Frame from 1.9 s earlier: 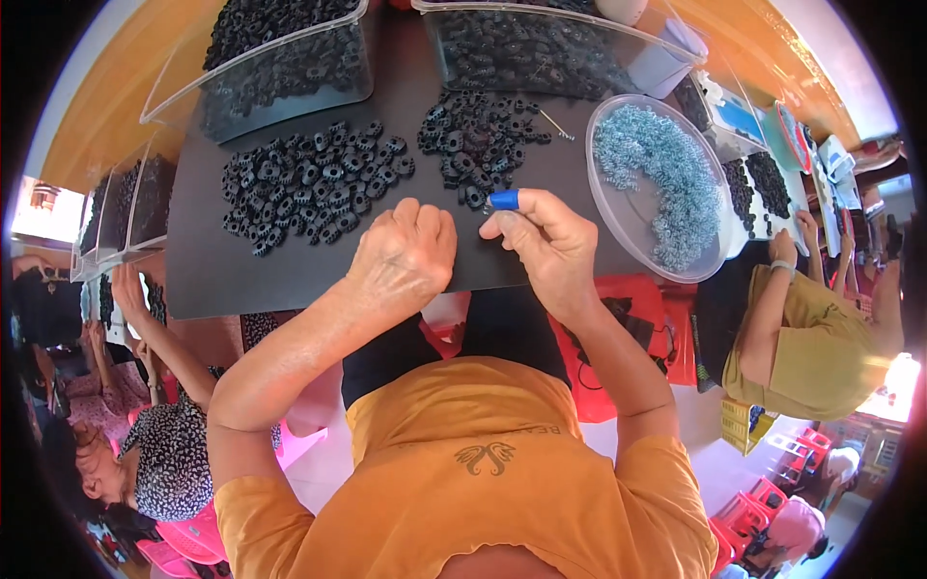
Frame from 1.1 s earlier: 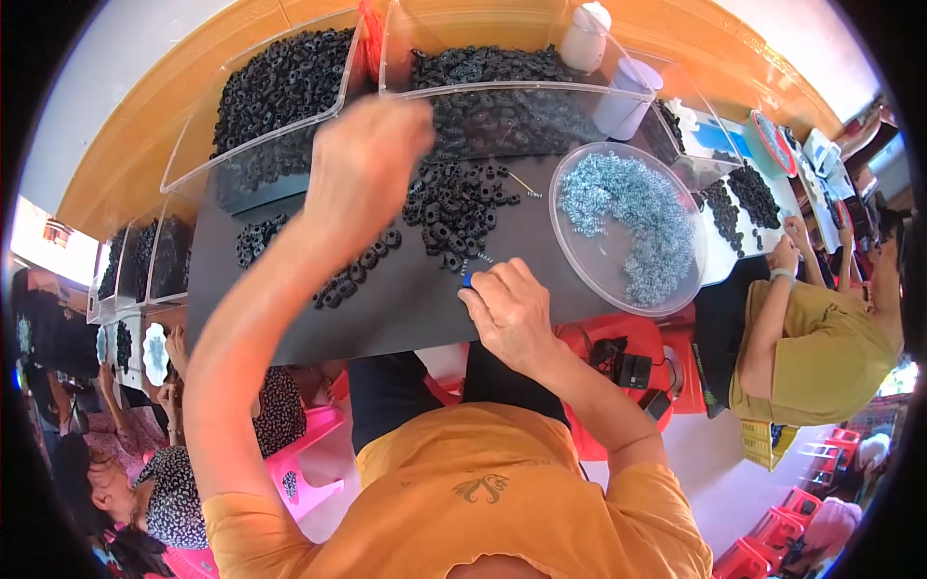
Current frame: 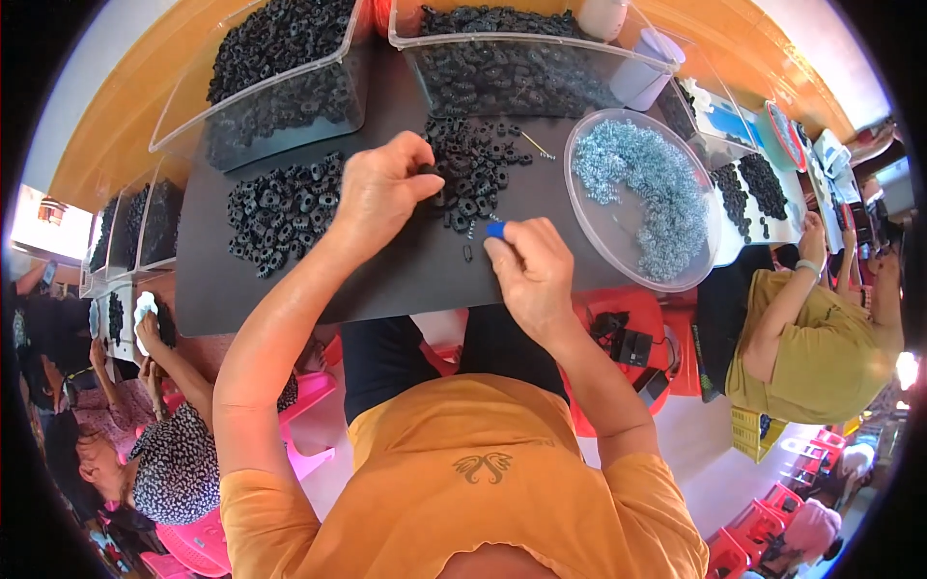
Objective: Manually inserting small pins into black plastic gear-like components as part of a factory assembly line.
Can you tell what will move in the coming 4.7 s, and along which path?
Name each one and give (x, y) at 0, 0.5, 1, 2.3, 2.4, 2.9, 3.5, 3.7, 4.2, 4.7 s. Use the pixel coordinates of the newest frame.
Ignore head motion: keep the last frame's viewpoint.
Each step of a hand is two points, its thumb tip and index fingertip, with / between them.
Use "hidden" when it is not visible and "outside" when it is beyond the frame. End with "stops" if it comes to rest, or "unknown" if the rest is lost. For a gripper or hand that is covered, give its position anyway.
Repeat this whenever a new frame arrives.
black plastic gear housing: (427, 171) (419, 246) (438, 260) (423, 265) (423, 263) (439, 267) stops
small metal spring: (494, 217) (496, 218) (474, 239) hidden hidden hidden hidden hidden hidden hidden
left hand: (433, 183)/(422, 164) (430, 252)/(426, 236) (436, 262)/(443, 250) (421, 268)/(424, 252) (422, 266)/(426, 253) (433, 269)/(439, 255) (439, 270)/(445, 256) (440, 270)/(443, 254) stops
right hand: (493, 243)/(500, 235) (508, 227)/(513, 217) (495, 248)/(505, 244) (469, 255)/(479, 242) (473, 256)/(481, 247) (459, 269)/(460, 256) (459, 260)/(462, 243) (458, 261)/(459, 245) (462, 258)/(456, 241) (476, 258)/(476, 242)

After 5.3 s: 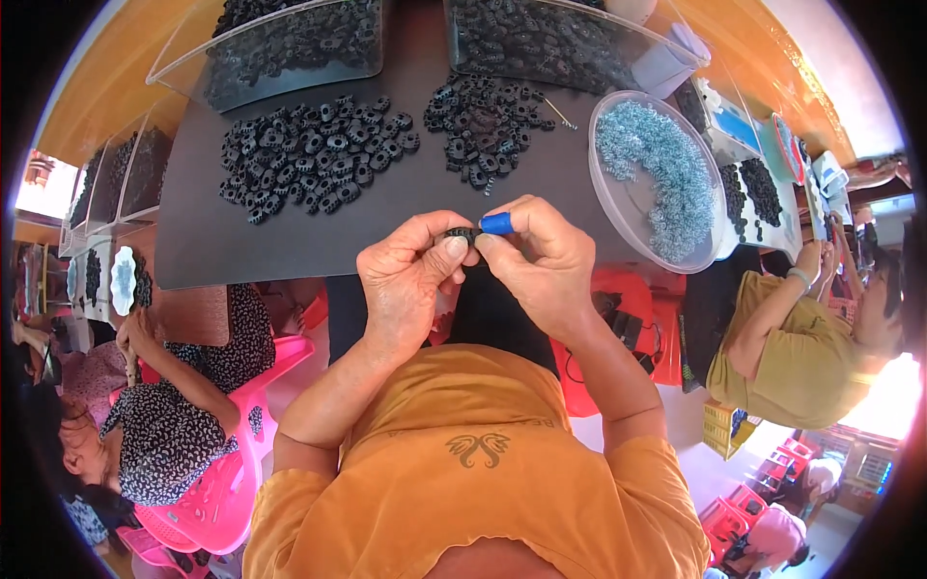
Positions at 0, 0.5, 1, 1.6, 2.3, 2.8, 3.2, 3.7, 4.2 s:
black plastic gear housing: (459, 236) (445, 223) hidden hidden hidden hidden hidden hidden hidden
left hand: (464, 237)/(468, 223) (445, 226)/(451, 219) (437, 231)/(442, 223) (437, 230)/(451, 208) (552, 83)/(562, 82) (534, 121)/(536, 125) (514, 112)/(526, 113) (534, 114)/(540, 115) (548, 112)/(540, 109)
right hand: (483, 236)/(491, 231) (479, 230)/(475, 213) (509, 217)/(510, 203) (511, 222)/(512, 212) stops

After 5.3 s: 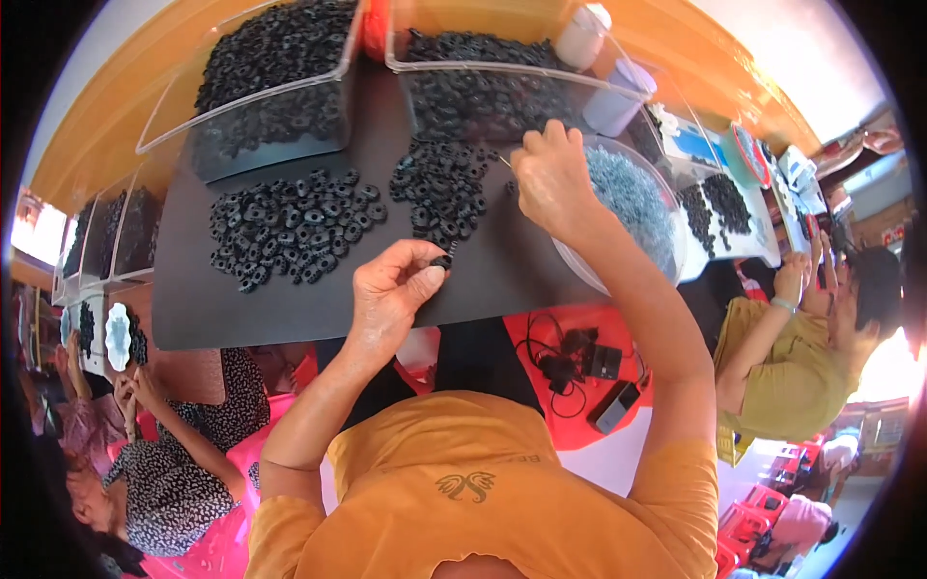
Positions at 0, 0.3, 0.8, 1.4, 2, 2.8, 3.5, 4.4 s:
black plastic gear housing: (442, 262) (436, 263) (433, 259) (428, 258) (428, 265) (425, 271) hidden (430, 266)
small black plastic insert: (511, 188) (511, 188) (511, 188) (511, 188) (511, 188) (511, 188) (488, 178) (438, 261)
right hand: (526, 180)/(525, 173) (524, 185)/(522, 180) (526, 177)/(523, 172) (511, 184)/(513, 177) (453, 263)/(456, 253) (436, 263)/(445, 268) (507, 192)/(505, 187) (445, 252)/(442, 248)

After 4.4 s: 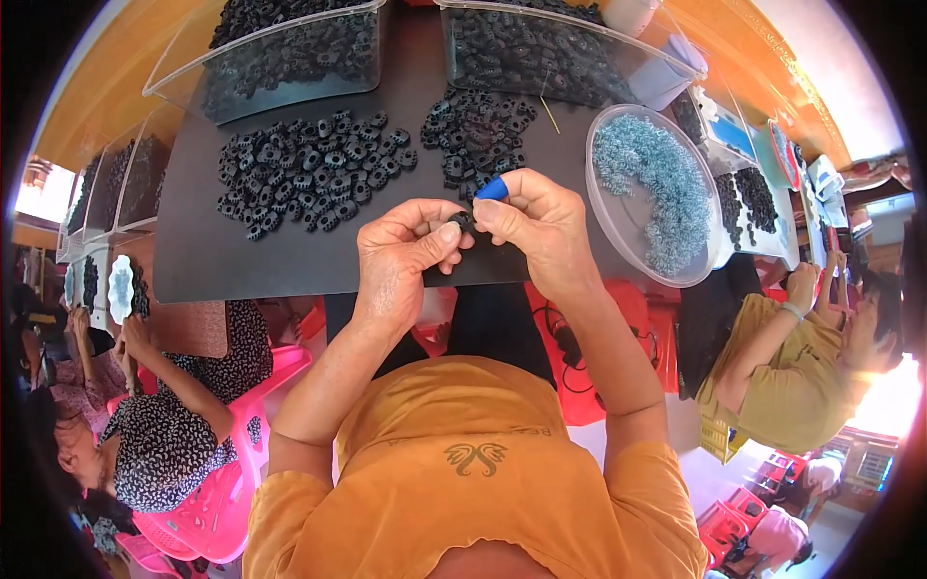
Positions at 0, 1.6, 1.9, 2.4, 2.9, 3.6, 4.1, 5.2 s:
left hand: (455, 224)/(460, 212) (447, 230)/(448, 215) (423, 227)/(428, 222) (447, 250)/(444, 245) (440, 246)/(448, 231) (444, 179)/(452, 157) (449, 176)/(447, 155) (450, 230)/(442, 215)
right hand: (482, 207)/(478, 202) (479, 239)/(491, 226) (515, 227)/(519, 214) (526, 219)/(527, 208) (529, 222)/(527, 214) (527, 219)/(525, 207) (527, 218)/(524, 209) (488, 213)/(499, 209)

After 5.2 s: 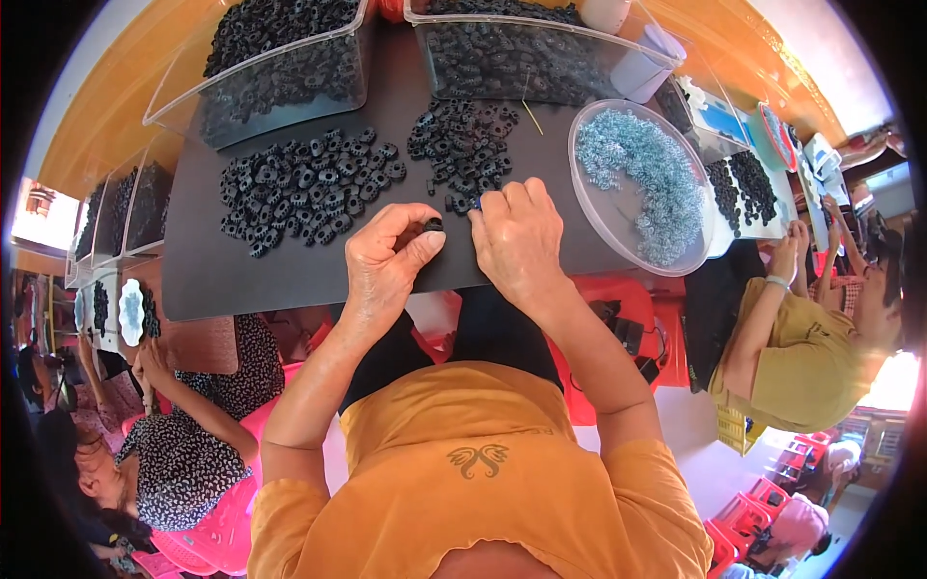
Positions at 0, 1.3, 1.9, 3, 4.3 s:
black plastic gear housing: (433, 226) (442, 252) (421, 237) (419, 231) (437, 244)
left hand: (441, 235)/(432, 222) (453, 263)/(447, 245) (426, 246)/(423, 231) (423, 237)/(420, 223) (443, 255)/(444, 238)
right hand: (478, 218)/(488, 213) (457, 250)/(470, 243) (441, 189)/(444, 180) (440, 222)/(434, 209) (453, 234)/(456, 234)

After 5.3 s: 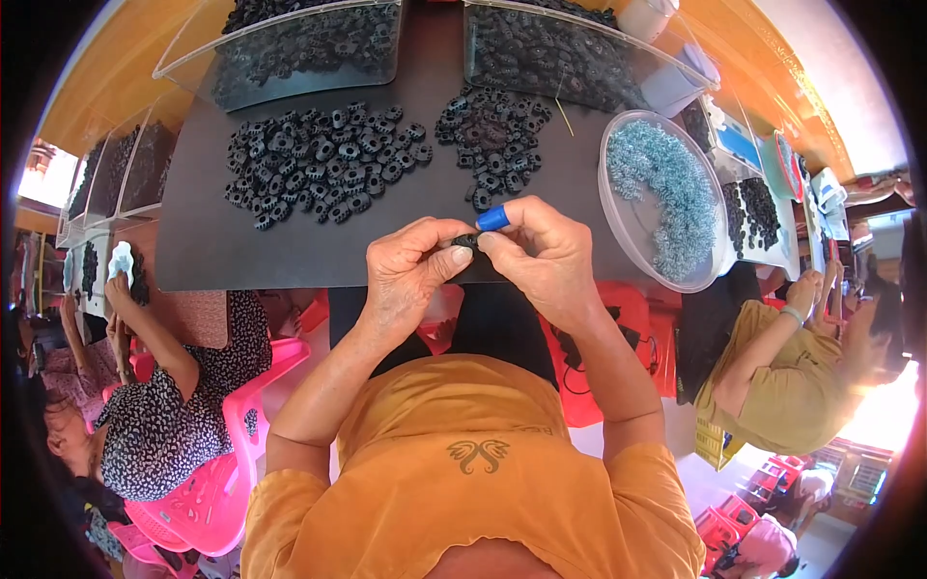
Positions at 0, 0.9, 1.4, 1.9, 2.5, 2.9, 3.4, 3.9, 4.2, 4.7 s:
black plastic gear housing: (482, 200) (482, 200) (482, 200) (482, 200) (482, 200) (482, 200) (482, 200) (480, 200) (478, 196) (460, 207)
left hand: (470, 251)/(471, 235) (464, 245)/(464, 235) (443, 240)/(447, 236) (452, 265)/(454, 253) (484, 140)/(482, 138) (491, 105)/(503, 90) (476, 216)/(460, 191) (481, 219)/(471, 195) (469, 208)/(473, 181) (441, 210)/(456, 198)
right hand: (484, 242)/(488, 227) (486, 239)/(486, 224) (489, 235)/(489, 217) (517, 227)/(514, 213) (521, 230)/(519, 221) (523, 222)/(525, 212) (519, 227)/(523, 215) (520, 227)/(525, 213) (520, 226)/(525, 212) (510, 227)/(508, 212)

